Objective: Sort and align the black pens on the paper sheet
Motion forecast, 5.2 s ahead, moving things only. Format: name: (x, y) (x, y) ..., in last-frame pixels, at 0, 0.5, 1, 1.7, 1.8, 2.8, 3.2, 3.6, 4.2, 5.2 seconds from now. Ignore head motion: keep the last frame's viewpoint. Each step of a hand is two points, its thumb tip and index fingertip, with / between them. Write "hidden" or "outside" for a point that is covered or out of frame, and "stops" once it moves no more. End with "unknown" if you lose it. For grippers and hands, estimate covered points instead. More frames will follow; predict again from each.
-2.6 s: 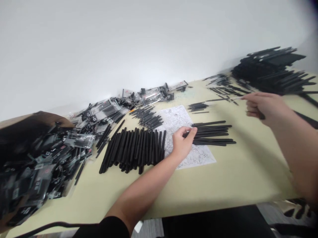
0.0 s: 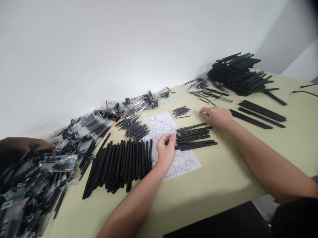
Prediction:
black pen: (167, 141) (167, 141) (166, 142) (167, 141) (167, 141) (167, 142) (167, 142) (167, 142) (167, 142) (176, 133)
black pen barrel: hidden hidden hidden (213, 126) (213, 126) (204, 118) (209, 122) (198, 115) (198, 115) hidden
thin pen refill: hidden (204, 108) (188, 125) (185, 125) (185, 125) (185, 126) (185, 126) (185, 126) (185, 126) hidden
right hand: (201, 113)/(201, 114) (204, 110)/(204, 112) (198, 110)/(204, 114) (195, 111)/(202, 115) (196, 110)/(202, 115) (190, 121)/(192, 123) (196, 111)/(195, 114) (199, 104)/(196, 105) (200, 103)/(196, 105) (186, 122)/(179, 112)

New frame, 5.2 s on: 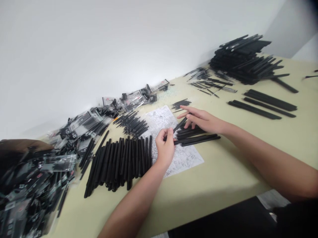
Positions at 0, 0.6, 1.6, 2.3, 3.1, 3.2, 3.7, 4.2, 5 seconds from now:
left hand: (172, 127)/(173, 135) (179, 130)/(174, 133) (179, 131)/(177, 132) (180, 131)/(178, 133) stops
right hand: (186, 116)/(179, 106) (184, 117)/(178, 113) (189, 111)/(193, 114) (190, 113)/(196, 117) (189, 111)/(201, 121) (189, 112)/(196, 118) (189, 114)/(193, 117) (189, 117)/(191, 117) (186, 114)/(194, 119)

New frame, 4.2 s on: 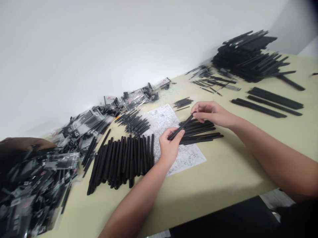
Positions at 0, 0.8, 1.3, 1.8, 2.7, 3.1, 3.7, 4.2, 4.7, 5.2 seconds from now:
black pen: (181, 127) (181, 127) (180, 119) (137, 159) hidden hidden hidden hidden hidden hidden
black pen: hidden hidden hidden hidden (188, 122) (184, 129) (186, 127) stops
left hand: (184, 130)/(181, 132) (184, 131)/(181, 133) (184, 132)/(183, 134) (180, 136)/(177, 131) (175, 127)/(174, 132) (185, 131)/(177, 132) (184, 130)/(182, 133) (183, 129)/(180, 132) (185, 130)/(182, 133) (185, 131)/(182, 134)
right hand: (191, 115)/(194, 116) (189, 112)/(197, 117) (188, 100)/(192, 104) (130, 140)/(136, 138) (187, 108)/(196, 119) (188, 114)/(203, 124) (189, 112)/(202, 122) (191, 120)/(190, 115) (192, 114)/(200, 121) (192, 113)/(194, 117)

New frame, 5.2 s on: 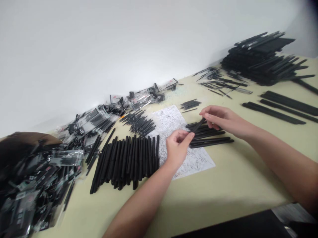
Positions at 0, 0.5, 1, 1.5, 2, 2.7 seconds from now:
right hand: (202, 115)/(203, 119) (203, 118)/(204, 120) (199, 118)/(213, 125) (202, 114)/(210, 124) (204, 116)/(203, 119) (199, 118)/(211, 126)

